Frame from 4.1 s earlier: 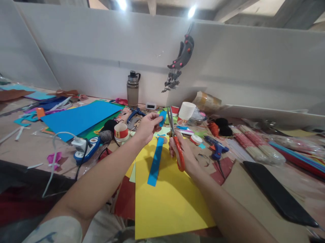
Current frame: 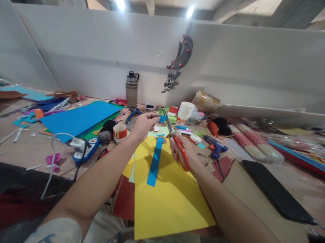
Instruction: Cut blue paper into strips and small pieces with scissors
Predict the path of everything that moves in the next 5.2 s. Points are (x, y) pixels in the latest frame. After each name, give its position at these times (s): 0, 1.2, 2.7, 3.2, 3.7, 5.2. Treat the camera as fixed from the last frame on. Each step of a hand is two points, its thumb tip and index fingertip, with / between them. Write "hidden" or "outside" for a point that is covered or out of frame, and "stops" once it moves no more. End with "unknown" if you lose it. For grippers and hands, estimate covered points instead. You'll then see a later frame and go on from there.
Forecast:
red and yellow handled scissors: (175, 138) (188, 132) (175, 139) stops
right hand: (168, 141)/(168, 139) (177, 133)/(182, 127) (167, 141)/(171, 144) stops

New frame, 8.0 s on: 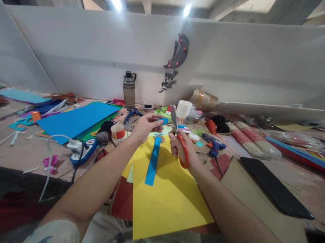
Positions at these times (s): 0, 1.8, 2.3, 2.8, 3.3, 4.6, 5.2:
red and yellow handled scissors: (178, 135) hidden (192, 131) (193, 131) (181, 134) (172, 137) (176, 140)
small blue paper piece: (164, 122) (172, 136) (171, 138) (172, 136) (163, 122) (160, 121) (156, 119)
left hand: (165, 121)/(163, 117) (175, 131)/(168, 133) (173, 133)/(168, 137) (171, 125)/(169, 134) (165, 118)/(162, 120) (162, 117)/(157, 119) (157, 118)/(156, 117)

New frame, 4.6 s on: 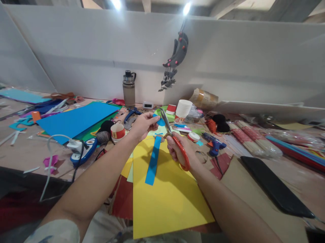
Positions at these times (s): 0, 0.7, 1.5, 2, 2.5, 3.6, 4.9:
right hand: (165, 137)/(168, 141) (172, 138)/(176, 139) unknown

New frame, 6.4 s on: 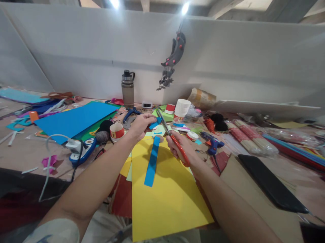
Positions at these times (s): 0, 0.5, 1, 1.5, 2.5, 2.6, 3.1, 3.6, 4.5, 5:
red and yellow handled scissors: (171, 136) (173, 135) (173, 134) (170, 136) (174, 139) (174, 139) (171, 141) (175, 149) (173, 142) (181, 131)
small blue paper piece: (155, 124) (157, 121) (157, 119) (158, 120) (160, 130) (160, 131) (157, 129) (156, 122) (153, 120) (152, 117)
left hand: (158, 119)/(157, 120) (161, 117)/(158, 120) (161, 119)/(156, 117) (162, 118)/(157, 119) (161, 130)/(157, 126) (161, 131)/(158, 129) (160, 128)/(158, 126) (159, 123)/(156, 121) (154, 120)/(151, 120) (153, 117)/(151, 118)

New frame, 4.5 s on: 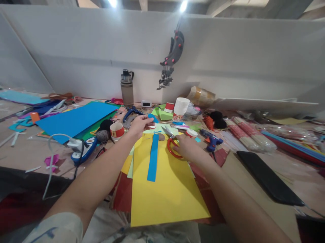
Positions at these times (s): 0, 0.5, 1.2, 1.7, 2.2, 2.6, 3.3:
red and yellow handled scissors: (173, 140) (180, 129) (166, 135) (167, 136) (175, 134) (175, 141) (184, 143)
small blue paper piece: (153, 119) (152, 116) (153, 113) (155, 115) (150, 124) (151, 128) (151, 124)
left hand: (154, 118)/(151, 119) (153, 116)/(150, 117) (153, 114)/(152, 114) (156, 115)/(155, 116) (154, 124)/(151, 120) (155, 126)/(154, 125) (157, 124)/(153, 124)
right hand: (174, 146)/(177, 140) (176, 135)/(177, 122) (163, 140)/(160, 132) (164, 140)/(161, 132) (175, 138)/(174, 130) (175, 144)/(180, 141) (154, 146)/(159, 137)

